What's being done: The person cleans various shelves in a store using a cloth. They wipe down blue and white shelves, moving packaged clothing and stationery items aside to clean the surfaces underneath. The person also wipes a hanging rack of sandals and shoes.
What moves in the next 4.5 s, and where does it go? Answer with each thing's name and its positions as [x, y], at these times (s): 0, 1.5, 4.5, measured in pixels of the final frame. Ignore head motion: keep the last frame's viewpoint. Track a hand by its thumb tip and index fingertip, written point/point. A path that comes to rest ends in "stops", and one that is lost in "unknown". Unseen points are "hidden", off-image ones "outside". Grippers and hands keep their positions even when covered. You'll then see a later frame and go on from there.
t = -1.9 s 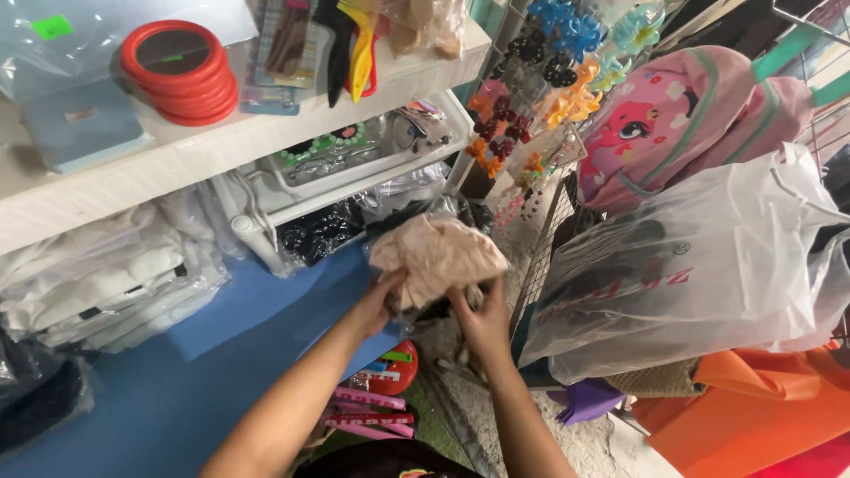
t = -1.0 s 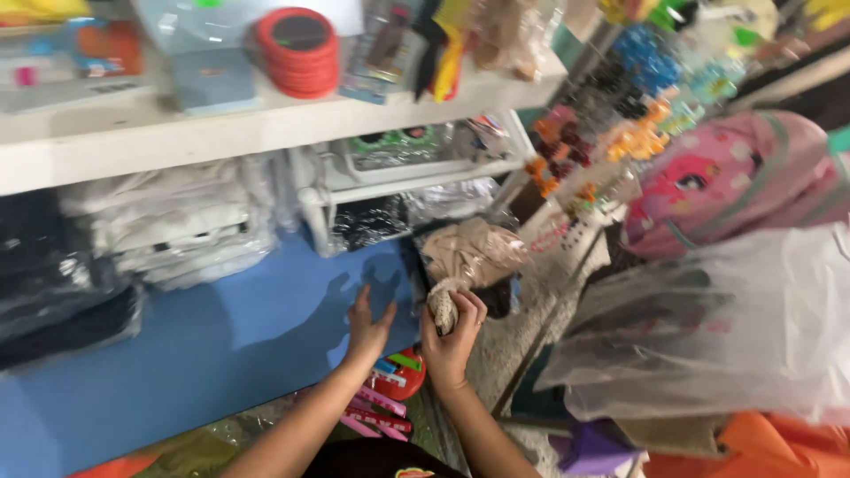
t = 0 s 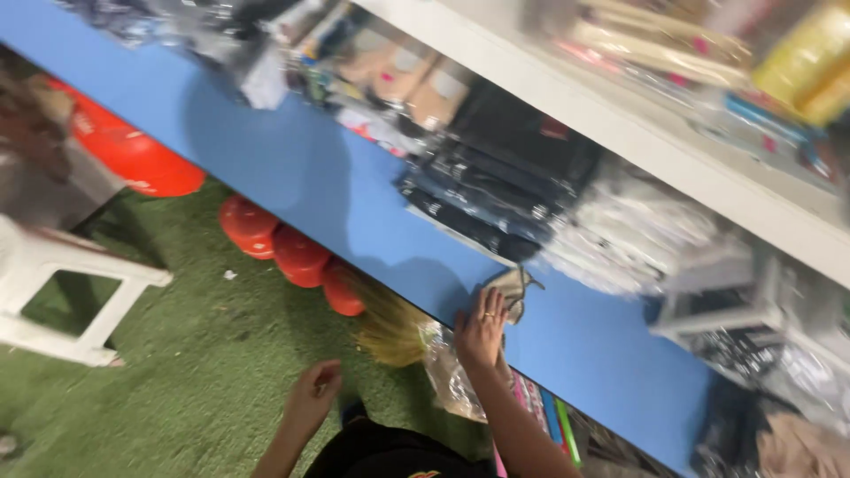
beige knit cleaning cloth: [506, 292] [139, 50] [284, 204]
right hand: [461, 311]/[488, 286] [112, 92]/[112, 52] [293, 214]/[293, 193]

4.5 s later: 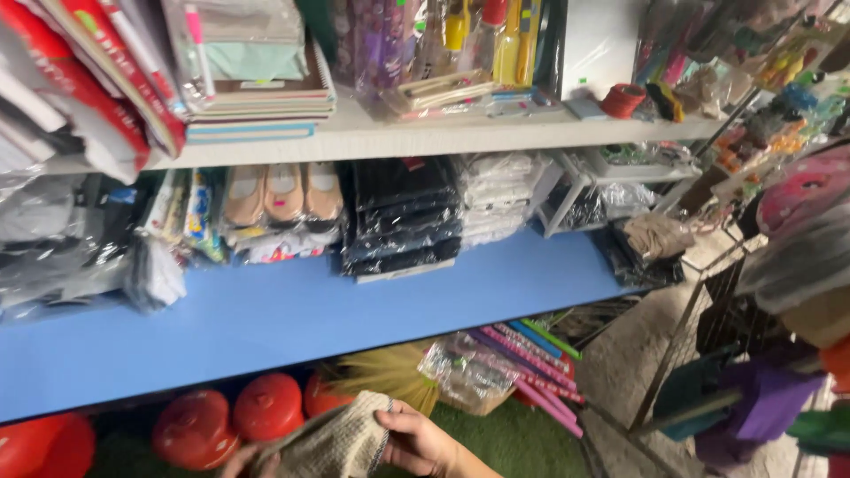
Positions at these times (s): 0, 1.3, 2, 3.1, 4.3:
beige knit cleaning cloth: [332, 441] [459, 227] [465, 121] [542, 158] [502, 214]
cream cutlery set case: [438, 93] [438, 93] [434, 106] [495, 122] [501, 132]
left hand: [280, 434]/[266, 422] [397, 85]/[330, 47] [416, 130]/[394, 105] [505, 152]/[487, 135] [482, 148]/[443, 131]
right hand: [381, 414]/[355, 407] [498, 226]/[483, 217] [457, 107]/[459, 92] [542, 157]/[540, 153] [517, 205]/[468, 209]

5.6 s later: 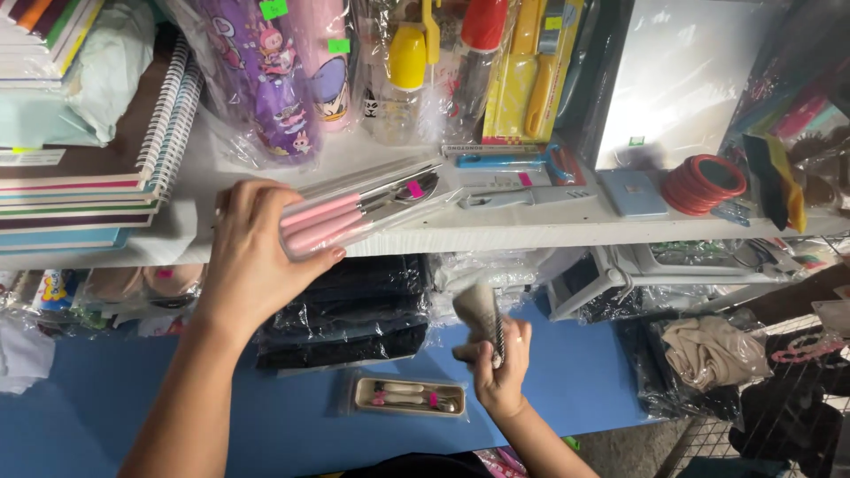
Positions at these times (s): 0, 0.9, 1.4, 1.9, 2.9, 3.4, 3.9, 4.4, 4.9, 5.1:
beige knit cleaning cloth: [479, 319] [347, 200] [447, 317] [410, 328] [450, 285] [514, 275] [521, 263] [499, 357] stops
cream cutlery set case: [408, 397] [408, 397] [408, 397] [408, 397] [408, 397] [408, 397] [408, 397] [413, 366] [275, 141] [238, 98]
pink cutlery set in clear case: [361, 208] [302, 244] [330, 294] [377, 349] [339, 219] [363, 236] [353, 131] [314, 147] hidden hidden
gray sheathed knife: [526, 197] [526, 197] [526, 197] [526, 197] [526, 197] [526, 197] [526, 197] [475, 312] hidden [437, 239]
left hand: [336, 256]/[299, 202] [304, 340]/[192, 263] [362, 315]/[329, 256] [384, 373]/[394, 319] [353, 298]/[222, 224] [366, 266]/[356, 184] [395, 186]/[360, 134] [410, 391]/[423, 354] [301, 201]/[298, 115] [292, 151]/[286, 53]
right hand: [478, 341]/[488, 318] [384, 221]/[383, 208] [479, 316]/[489, 273] [393, 271]/[383, 266] [435, 282]/[437, 244] [559, 284]/[538, 252] [511, 323]/[543, 293] [467, 338]/[479, 334] [462, 325]/[480, 293] [467, 233]/[500, 212]

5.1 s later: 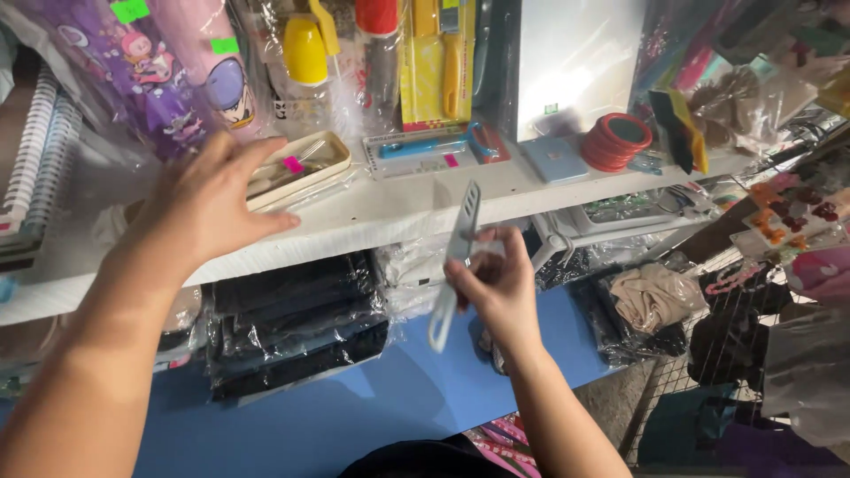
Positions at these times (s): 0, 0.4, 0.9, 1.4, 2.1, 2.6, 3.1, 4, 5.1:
beige knit cleaning cloth: [489, 345] [489, 345] [510, 367] [604, 277] [524, 196] [566, 187] [652, 208] [536, 305] hidden
cream cutlery set case: [259, 183] [246, 208] stops
gray sheathed knife: [456, 263] [438, 190] [473, 208] [486, 206] [466, 187] [456, 178] stops
left hand: [287, 216]/[275, 137] [398, 253]/[391, 188] [405, 228]/[422, 215] [451, 242]/[437, 204] [461, 244]/[450, 201] [468, 237]/[454, 191] [460, 236]/[451, 182] [378, 314]/[354, 208] [268, 383]/[254, 353]
right hand: [449, 264]/[474, 242] [435, 183]/[454, 193] [492, 383]/[508, 352] [572, 269]/[600, 243] [496, 189]/[495, 168] [511, 178]/[529, 169] [600, 201]/[632, 178] [467, 277]/[490, 252] unknown

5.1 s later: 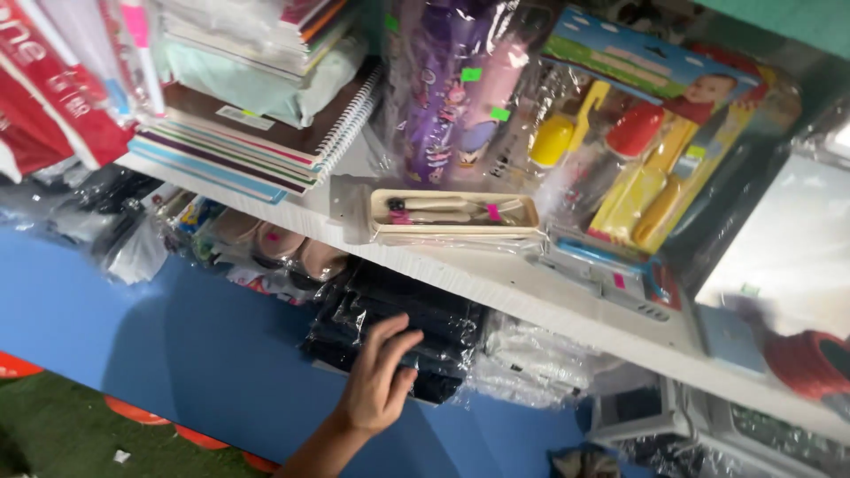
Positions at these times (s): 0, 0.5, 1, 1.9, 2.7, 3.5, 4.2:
beige knit cleaning cloth: hidden hidden [316, 362] hidden outside outside outside
left hand: [414, 366]/[416, 333] [337, 380]/[337, 358] [35, 421]/[31, 396] outside outside unknown

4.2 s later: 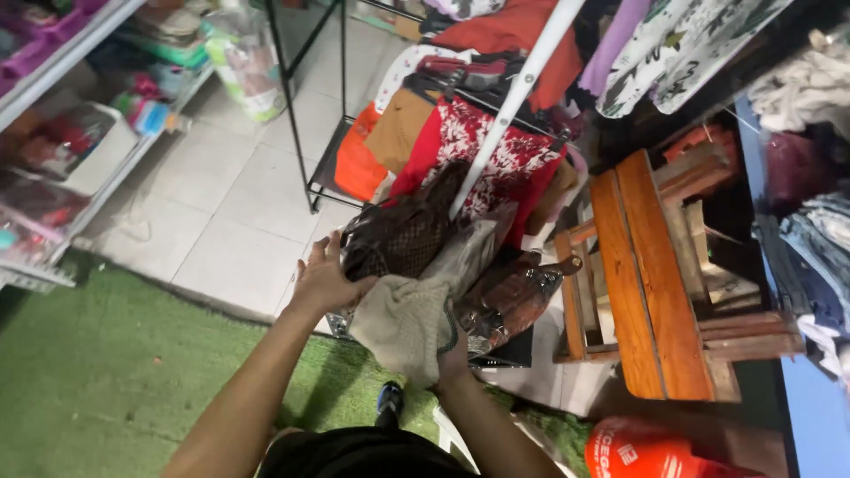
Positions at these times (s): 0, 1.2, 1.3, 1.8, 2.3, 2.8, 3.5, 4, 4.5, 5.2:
beige knit cleaning cloth: [402, 323] [428, 361] [433, 372] [438, 384] [446, 420] [467, 462] [439, 387] [446, 343] [452, 305] [329, 376]
brown checkered handbag: [396, 236] [498, 313] [499, 318] [507, 351] [492, 377] [439, 390] [370, 358] [391, 359] [409, 360] [373, 363]
left hand: [376, 280]/[329, 227] [459, 311]/[463, 318] [460, 317]/[465, 323] [468, 354]/[471, 347] [425, 399]/[455, 396] [453, 329]/[465, 323] [432, 349]/[436, 349] unknown
right hand: [444, 295]/[402, 289] [411, 364]/[415, 368] [403, 364]/[424, 353] [414, 382]/[429, 382] [403, 426]/[436, 434] [446, 477]/[487, 477] [458, 407]/[471, 376] [527, 337]/[524, 328] [505, 343]/[501, 332] [313, 400]/[343, 418]

